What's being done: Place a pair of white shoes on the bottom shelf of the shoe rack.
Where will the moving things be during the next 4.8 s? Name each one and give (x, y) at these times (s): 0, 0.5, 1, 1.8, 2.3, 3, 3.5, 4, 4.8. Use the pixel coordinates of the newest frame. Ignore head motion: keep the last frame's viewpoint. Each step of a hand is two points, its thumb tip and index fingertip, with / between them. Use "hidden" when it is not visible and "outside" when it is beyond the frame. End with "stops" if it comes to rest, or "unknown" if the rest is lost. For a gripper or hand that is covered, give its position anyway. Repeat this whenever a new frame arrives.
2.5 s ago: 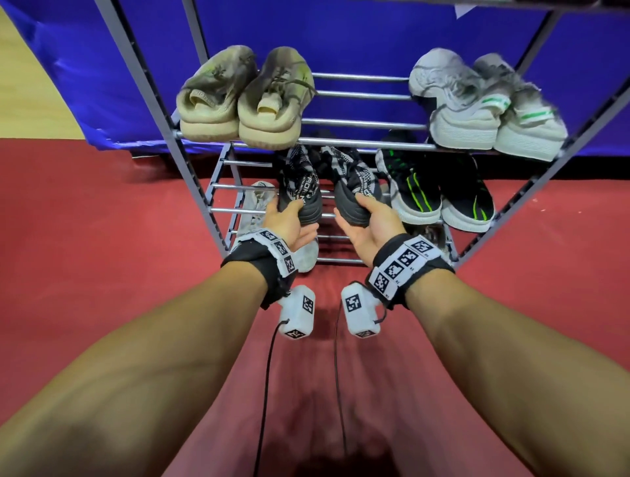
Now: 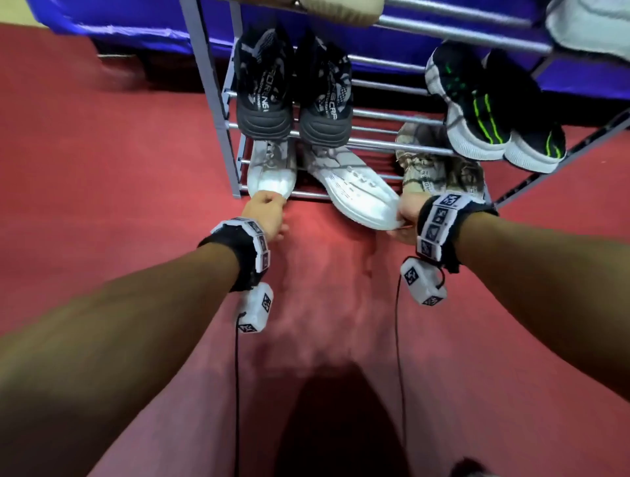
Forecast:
white sneaker: (352, 187) (366, 242) (355, 201) (382, 171) (408, 175) (408, 175) (408, 175) (408, 175) (360, 171)
white sneaker: (272, 167) (272, 167) (272, 167) (276, 168) (282, 171) (315, 215) (354, 177) (328, 178) (285, 175)
left hand: (280, 197)/(283, 200) (318, 210)/(313, 218) (295, 213)/(297, 195) (273, 195)/(257, 183) (279, 194)/(263, 199) (247, 230)/(257, 214) (298, 203)/(283, 189) (323, 195)/(327, 198) (289, 202)/(271, 197)
right hand: (395, 216)/(387, 210) (414, 219)/(409, 211) (366, 198)/(366, 199) (350, 207)/(352, 188) (374, 201)/(401, 188) (369, 181)/(377, 179) (392, 185)/(389, 180) (328, 205)/(343, 185) (347, 220)/(364, 207)

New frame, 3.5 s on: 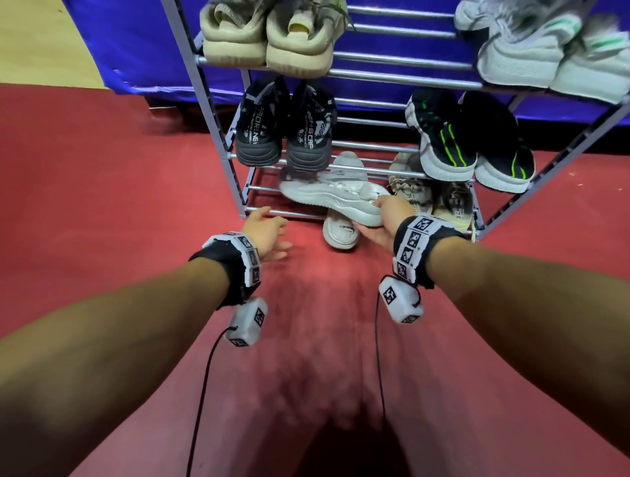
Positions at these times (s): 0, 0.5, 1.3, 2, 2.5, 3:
white sneaker: (344, 202) (344, 202) (340, 193) (316, 189) (313, 193) (314, 195)
white sneaker: (335, 198) (309, 198) (281, 198) (274, 186) stops
left hand: (284, 219)/(275, 208) (306, 213)/(310, 215) (283, 221)/(270, 217) (277, 199)/(261, 197) (270, 210)/(261, 202) (268, 195)/(254, 204)
right hand: (370, 205)/(371, 202) (311, 221)/(329, 206) (338, 239)/(357, 228) (314, 214)/(330, 205) (315, 219)/(327, 205) (324, 214)/(335, 208)

